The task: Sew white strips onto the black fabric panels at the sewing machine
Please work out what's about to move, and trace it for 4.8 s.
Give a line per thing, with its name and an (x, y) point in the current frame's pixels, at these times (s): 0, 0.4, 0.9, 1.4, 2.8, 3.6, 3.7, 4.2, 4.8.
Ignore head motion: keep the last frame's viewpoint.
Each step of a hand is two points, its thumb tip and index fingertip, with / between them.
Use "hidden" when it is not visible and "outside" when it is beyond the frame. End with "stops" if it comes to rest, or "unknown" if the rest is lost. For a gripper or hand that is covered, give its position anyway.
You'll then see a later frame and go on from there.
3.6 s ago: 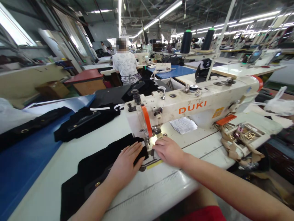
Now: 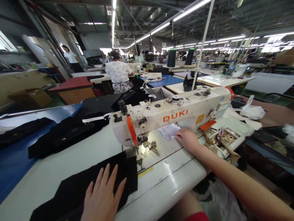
black fabric panel with gold ring: (90, 192) (79, 203) (79, 203) (79, 203) (84, 198) (92, 188) (92, 188) (93, 187) (93, 183)
white label strip: hidden (152, 162) (128, 182) (134, 171) (128, 165) (127, 159) (127, 158) (127, 159) (124, 154)
left hand: (120, 183)/(117, 167) (137, 180)/(137, 169) (121, 183)/(123, 176) (126, 181)/(132, 175) (128, 172)/(136, 168) (137, 167)/(139, 157) (137, 166)/(138, 157) (137, 166)/(139, 156) (136, 160)/(137, 151)
right hand: (176, 136)/(177, 139) (156, 159)/(156, 163) (135, 177)/(135, 175) (130, 171)/(132, 168) (140, 172)/(138, 171) (142, 158)/(142, 159) stops

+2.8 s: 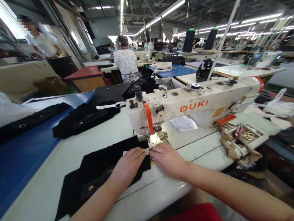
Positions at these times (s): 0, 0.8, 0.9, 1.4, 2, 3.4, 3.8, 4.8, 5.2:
black fabric panel with gold ring: (102, 176) (108, 169) (108, 168) (109, 167) (109, 164) hidden (82, 120) stops
black fabric panel with gold ring: hidden hidden hidden hidden hidden hidden outside outside (109, 175)
white label strip: (139, 152) (138, 146) (137, 145) (137, 145) (135, 141) (98, 106) stops
left hand: (140, 158)/(147, 155) (148, 154)/(150, 145) (148, 154)/(149, 145) (148, 153)/(150, 144) (148, 147)/(148, 139) unknown
right hand: (152, 159)/(149, 158) (154, 146)/(153, 147) (153, 146)/(153, 146) (153, 147)/(152, 147) (153, 146)/(153, 147) (156, 151)/(151, 152) (155, 156)/(150, 156) (155, 154)/(151, 155) (155, 150)/(153, 153)

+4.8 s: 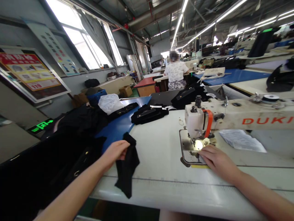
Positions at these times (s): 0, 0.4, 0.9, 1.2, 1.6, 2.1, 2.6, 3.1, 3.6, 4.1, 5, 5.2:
black fabric panel with gold ring: (127, 163) (169, 153) (160, 153) (160, 151) (164, 151) (163, 154) (163, 154) (162, 153) (162, 153) stops
white label strip: hidden hidden hidden hidden (244, 136) (197, 162) (193, 156) (187, 149) (184, 144) (189, 145) stops
left hand: (131, 144)/(129, 149) (172, 148)/(172, 143) (175, 157)/(173, 145) (175, 155)/(172, 145) (181, 156)/(178, 145) (195, 164)/(194, 161) (184, 159)/(187, 151) (182, 152)/(186, 153) (186, 150)/(190, 150) (187, 151)/(192, 151) (187, 151)/(192, 151) (191, 155)/(192, 151)
right hand: (202, 155)/(197, 155) (202, 151)/(199, 153) (245, 143)/(241, 141) (246, 145)/(244, 148) (248, 140)/(243, 141) (200, 166)/(195, 163) (190, 155)/(191, 154) (198, 162)/(192, 156) (197, 166)/(193, 164) (197, 167)/(193, 163) (198, 157)/(195, 156) (197, 154)/(196, 154)

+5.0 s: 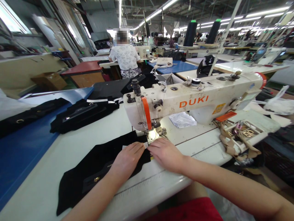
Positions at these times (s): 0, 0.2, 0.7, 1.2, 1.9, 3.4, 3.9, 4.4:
black fabric panel with gold ring: (102, 170) (103, 170) (105, 163) (107, 159) (108, 158) hidden (79, 115) (79, 115)
white label strip: (136, 146) (135, 147) (135, 142) (136, 140) (135, 139) (106, 100) stops
left hand: (139, 151)/(145, 148) (143, 155)/(146, 148) (147, 152)/(148, 142) (148, 149)/(148, 139) (147, 146)/(148, 137) unknown
right hand: (151, 154)/(148, 153) (151, 149)/(150, 150) (152, 144)/(152, 145) (151, 142)/(151, 142) (151, 142)/(151, 142) (153, 146)/(149, 149) (152, 152)/(148, 152) (152, 152)/(148, 152)

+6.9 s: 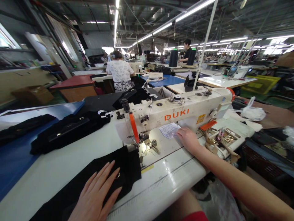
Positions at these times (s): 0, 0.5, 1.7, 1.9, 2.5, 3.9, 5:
black fabric panel with gold ring: (92, 187) (82, 198) (82, 198) (82, 198) (82, 198) (86, 196) (86, 193)
white label strip: (174, 131) (140, 174) (129, 186) (129, 193) (135, 179) (130, 163) (131, 162)
left hand: (118, 192)/(120, 170) (143, 174)/(141, 162) (114, 195)/(119, 197) (109, 199)/(112, 204) (126, 200)/(126, 176) (130, 168)/(136, 166) (132, 168)/(138, 165)
right hand: (177, 133)/(176, 136) (144, 172)/(145, 174) (143, 175)/(140, 179) (144, 176)/(139, 185) (142, 172)/(142, 176) (143, 177)/(139, 175) (144, 177)/(140, 175)

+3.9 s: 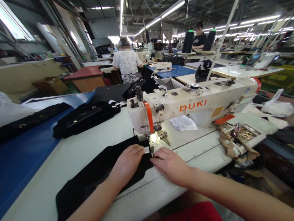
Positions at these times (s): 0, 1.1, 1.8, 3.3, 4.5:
black fabric panel with gold ring: (103, 177) (103, 174) (103, 174) (108, 165) (108, 162)
white label strip: (142, 150) (143, 150) (138, 150) (137, 142) (136, 138)
left hand: (141, 156)/(147, 154) (144, 156)/(149, 153) (144, 157)/(149, 154) (148, 150)/(150, 143) (147, 145)/(148, 138)
right hand: (155, 164)/(151, 162) (155, 164)/(151, 163) (153, 155)/(151, 154) (152, 146)/(152, 146) (153, 145)/(154, 146)

